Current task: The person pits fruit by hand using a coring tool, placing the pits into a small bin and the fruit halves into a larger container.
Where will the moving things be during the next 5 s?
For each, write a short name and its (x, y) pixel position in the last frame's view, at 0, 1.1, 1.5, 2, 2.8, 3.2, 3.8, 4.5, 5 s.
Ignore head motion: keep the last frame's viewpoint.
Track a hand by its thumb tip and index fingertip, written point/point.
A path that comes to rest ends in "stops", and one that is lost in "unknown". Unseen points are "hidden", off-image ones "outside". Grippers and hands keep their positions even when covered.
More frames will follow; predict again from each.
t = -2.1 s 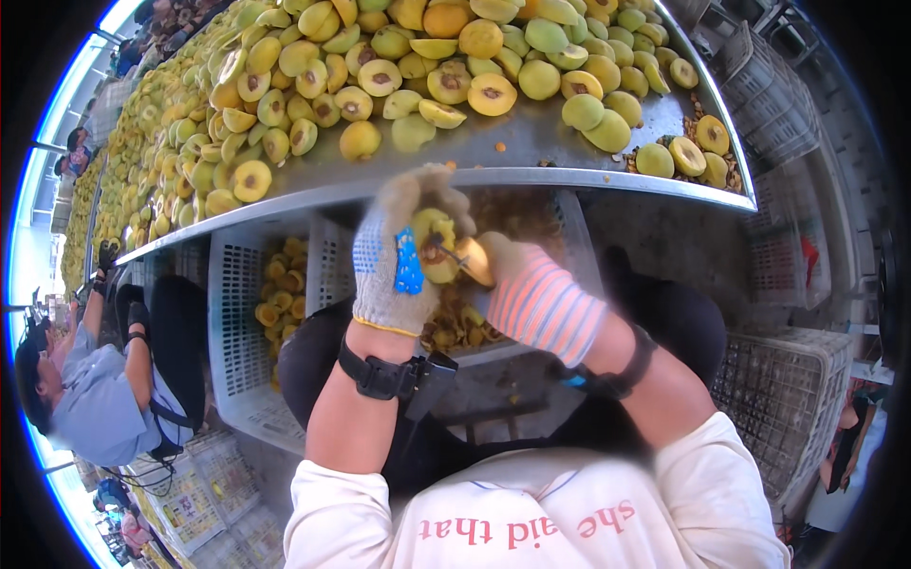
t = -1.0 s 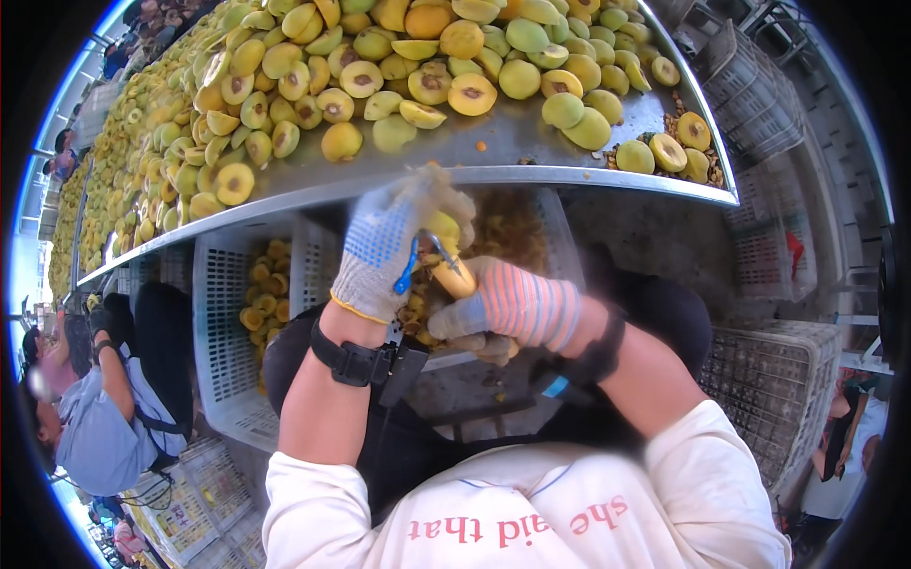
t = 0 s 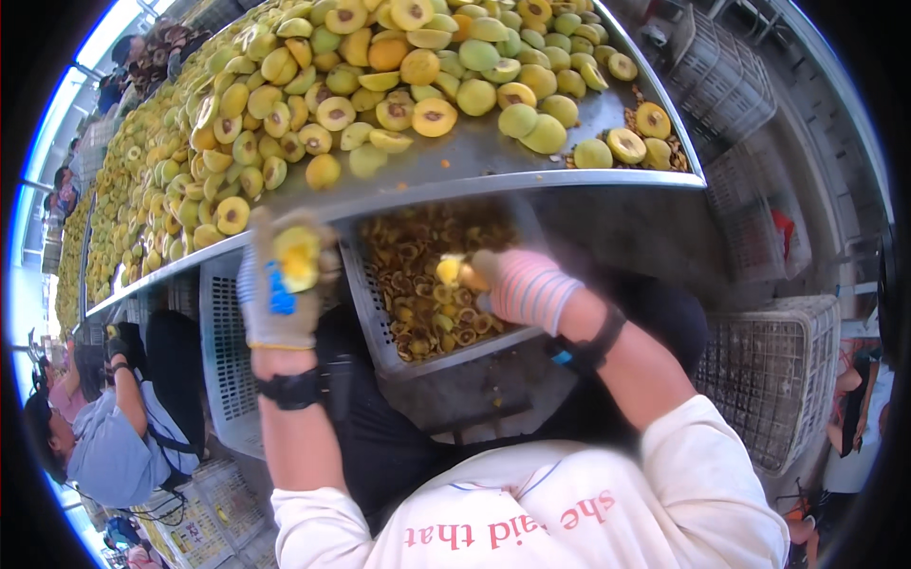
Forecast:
wooden-handled coring tool: (468, 275) (607, 208) (648, 94) (659, 81) (424, 224) (419, 237) (418, 231) (415, 258) (411, 277)
orange-yellow peach half: (652, 121) (652, 121) (652, 121) (633, 103) (374, 212) (396, 211) (390, 213) (398, 226) (412, 249)
left hand: (259, 216)/(305, 226) (423, 177)/(425, 165) (406, 179)/(415, 173) (388, 181)/(407, 170) (333, 185)/(362, 174) (362, 185)/(379, 181) (351, 188)/(382, 185) (361, 193)/(389, 192) (408, 206)/(415, 215)
right hand: (482, 302)/(484, 282) (610, 242)/(616, 210) (648, 113)/(652, 100) (630, 103)/(640, 88) (418, 260)/(437, 221) (403, 271)/(412, 231) (417, 267)/(427, 231) (398, 301)/(402, 274) (393, 318)/(400, 301)

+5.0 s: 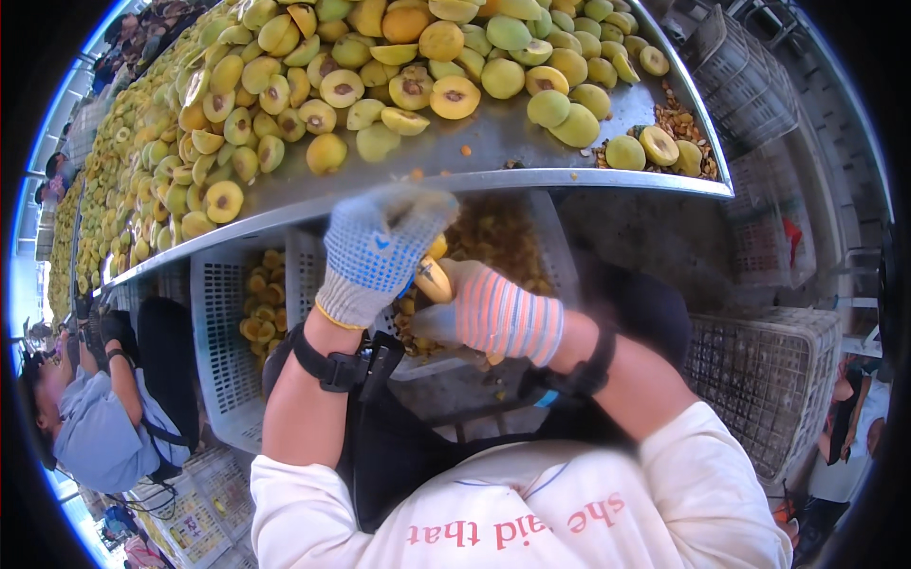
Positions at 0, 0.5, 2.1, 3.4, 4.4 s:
wooden-handled coring tool: (431, 279) (444, 292) (435, 238) (470, 265) (653, 102)
orange-yellow peach half: (434, 248) (396, 237) (403, 209) (204, 320) hidden
yellow peach half: (659, 145) (659, 145) (659, 145) (659, 145) (639, 129)
left hand: (435, 201)/(439, 210) (366, 176)/(420, 194) (360, 168)/(398, 164) (207, 295)/(201, 281) (429, 168)/(443, 158)
right hand: (412, 326)/(417, 304) (442, 350)/(440, 334) (418, 277)/(439, 245) (489, 308)/(499, 278) (639, 129)/(646, 115)

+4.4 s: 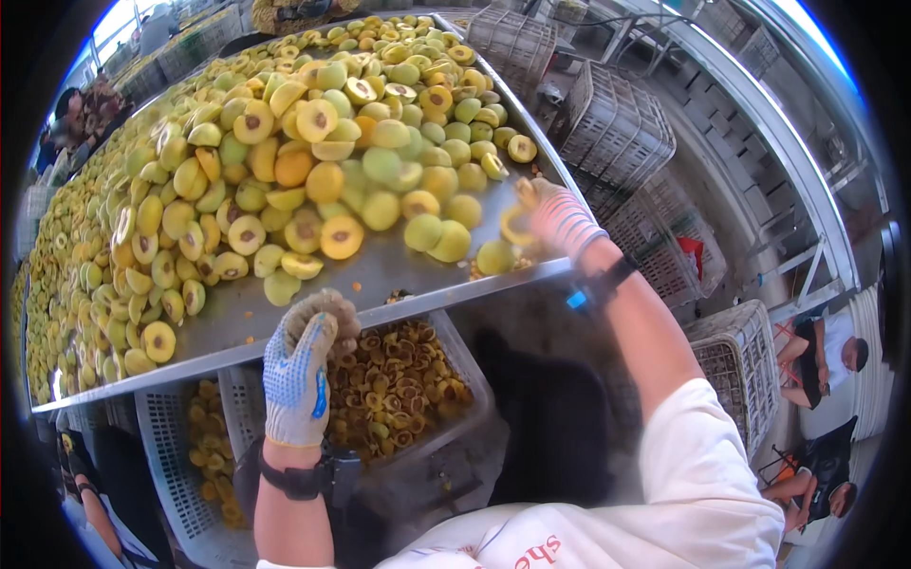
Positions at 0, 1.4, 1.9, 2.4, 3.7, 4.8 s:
wooden-handled coring tool: (528, 193) (361, 379) (347, 380) (346, 383) (428, 321) (347, 318)
yellow peach half: (518, 223) hidden (329, 352) (341, 352) hidden hidden
left hand: (331, 314)/(342, 300) (333, 339)/(345, 333) (300, 317)/(324, 315) (325, 307)/(333, 311) (261, 333)/(262, 314) (319, 324)/(326, 301)
right hand: (517, 224)/(524, 207) (379, 384)/(382, 368) (331, 427)/(341, 412) (329, 429)/(335, 418) (440, 356)/(447, 328) (334, 345)/(344, 295)

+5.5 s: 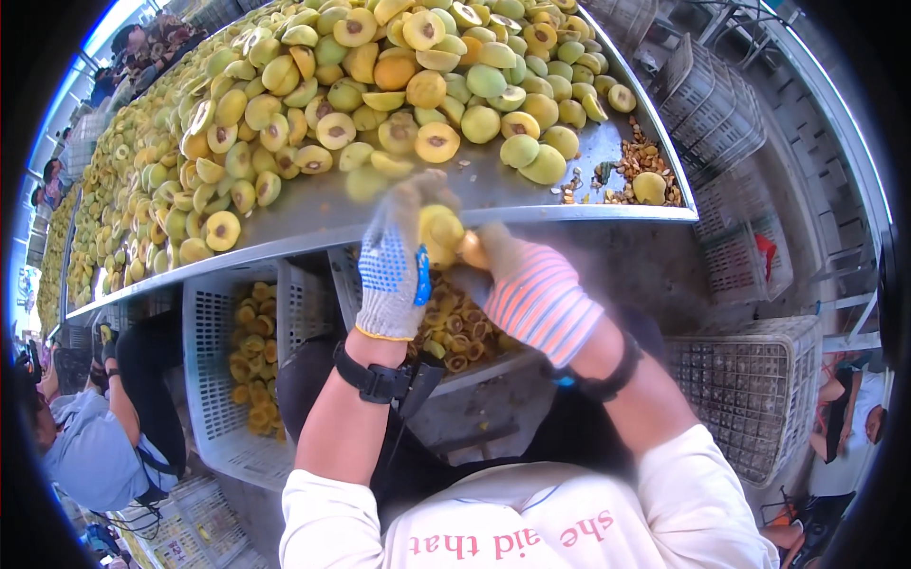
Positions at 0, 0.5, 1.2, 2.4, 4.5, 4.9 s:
wooden-handled coring tool: (473, 249) (436, 272) (431, 275) (419, 277) (418, 273) (426, 274)
yellow-green peach half: (438, 233) (420, 241) hidden (392, 262) (376, 256) (410, 246)
left hand: (398, 187)/(434, 181) (397, 201)/(410, 191) (404, 224)/(406, 206) (357, 212)/(388, 210) (346, 216)/(376, 210) (388, 227)/(392, 212)
right hand: (461, 278)/(484, 247) (408, 301)/(419, 281) (401, 314)/(413, 309) (424, 303)/(433, 277) (392, 308)/(414, 268) (401, 304)/(414, 293)

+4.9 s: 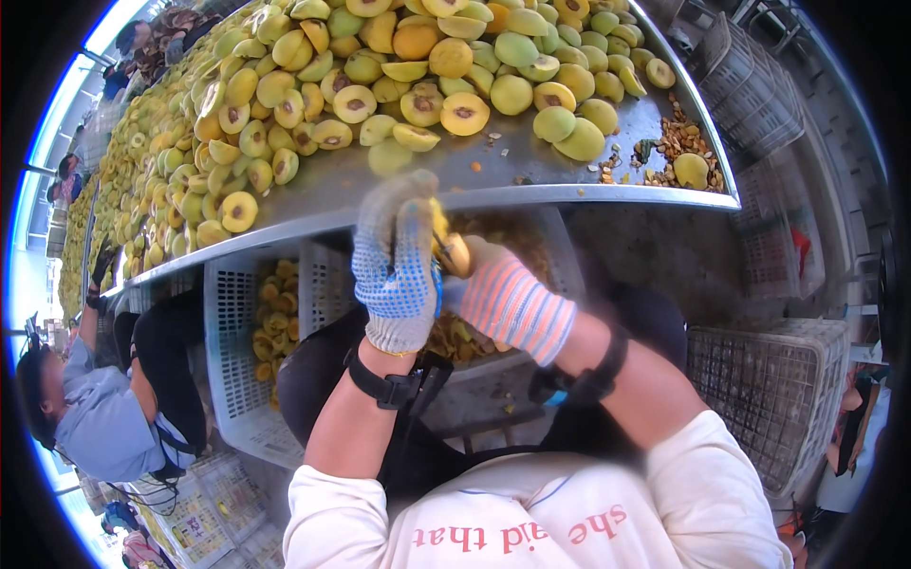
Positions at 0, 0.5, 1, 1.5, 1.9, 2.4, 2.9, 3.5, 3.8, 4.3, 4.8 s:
wooden-handled coring tool: (454, 253) (440, 267) (431, 268) (430, 289) (457, 297) (464, 301) (552, 289) (537, 225) (471, 235) (427, 258) (436, 279)
yellow-green peach half: (437, 223) (413, 240) (425, 231) (433, 258) (286, 280) hidden hidden hidden hidden hidden hidden
pale green peach half: (555, 124) (555, 124) (555, 124) (555, 124) (555, 124) (555, 124) (555, 119) (505, 193) (431, 214) (400, 221) (430, 237)
left hand: (412, 204)/(416, 188) (386, 192)/(419, 187) (404, 199)/(408, 185) (430, 216)/(447, 218) (269, 260)/(279, 247) (455, 281)/(450, 253) (555, 138)/(543, 107) (465, 139)/(505, 151) (396, 167)/(432, 166) (356, 179)/(393, 184) (405, 170)/(439, 205)
right hand: (427, 286)/(442, 273) (413, 308)/(414, 284) (402, 312)/(406, 302) (422, 342)/(425, 334) (467, 323)/(474, 298) (486, 323)/(487, 300) (564, 304)/(566, 290) (516, 256)/(535, 229) (449, 274)/(472, 238) (408, 298)/(401, 259) (428, 332)/(426, 327)

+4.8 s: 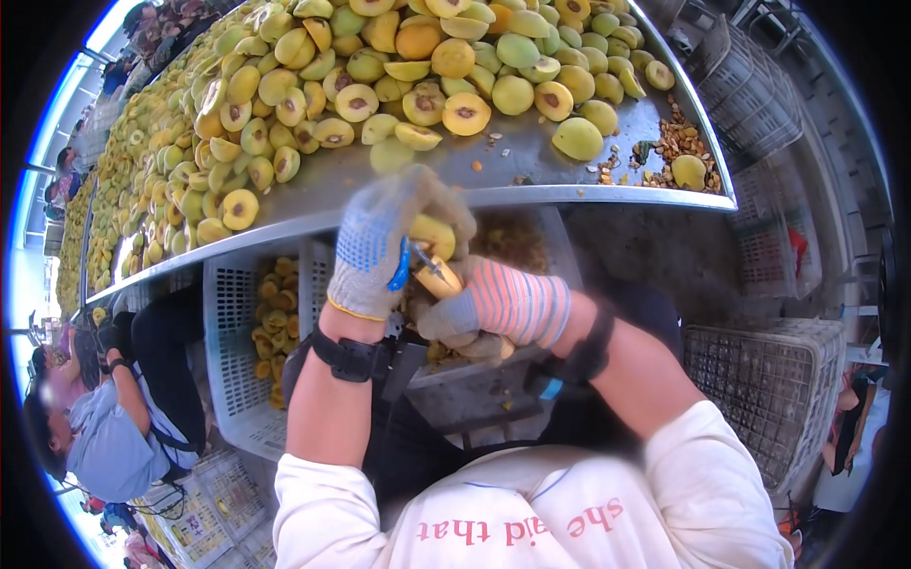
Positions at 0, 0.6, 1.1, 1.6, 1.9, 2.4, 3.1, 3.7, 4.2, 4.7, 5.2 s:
wooden-handled coring tool: (437, 277) (482, 299) (499, 286) (670, 155) (716, 139) (674, 145) (663, 138) (701, 130) (585, 189) (501, 229) (463, 217)
pale green peach half: (431, 236) (292, 283) hidden hidden hidden hidden hidden hidden hidden hidden hidden
golden peach half: (689, 172) (689, 172) (689, 172) (697, 161) (701, 155) (662, 159) (605, 169) (669, 130) (539, 169) (462, 236) (431, 225)
left hand: (407, 171)/(440, 206) (247, 235)/(296, 239) (468, 257)/(468, 223) (456, 197)/(466, 191) (434, 190)/(448, 184) (436, 192)/(447, 181) (476, 204)/(482, 192) (469, 205)/(479, 194) (513, 185)/(491, 133) (404, 203)/(441, 181) (390, 200)/(411, 191)
right hand: (430, 329)/(427, 325) (498, 346)/(493, 323) (522, 311)/(514, 286) (680, 171)/(683, 159) (701, 162)/(701, 141) (670, 162)/(673, 137) (640, 162)/(653, 138) (690, 129)/(673, 110) (578, 175)/(540, 160) (483, 238)/(459, 207) (440, 240)/(454, 214)

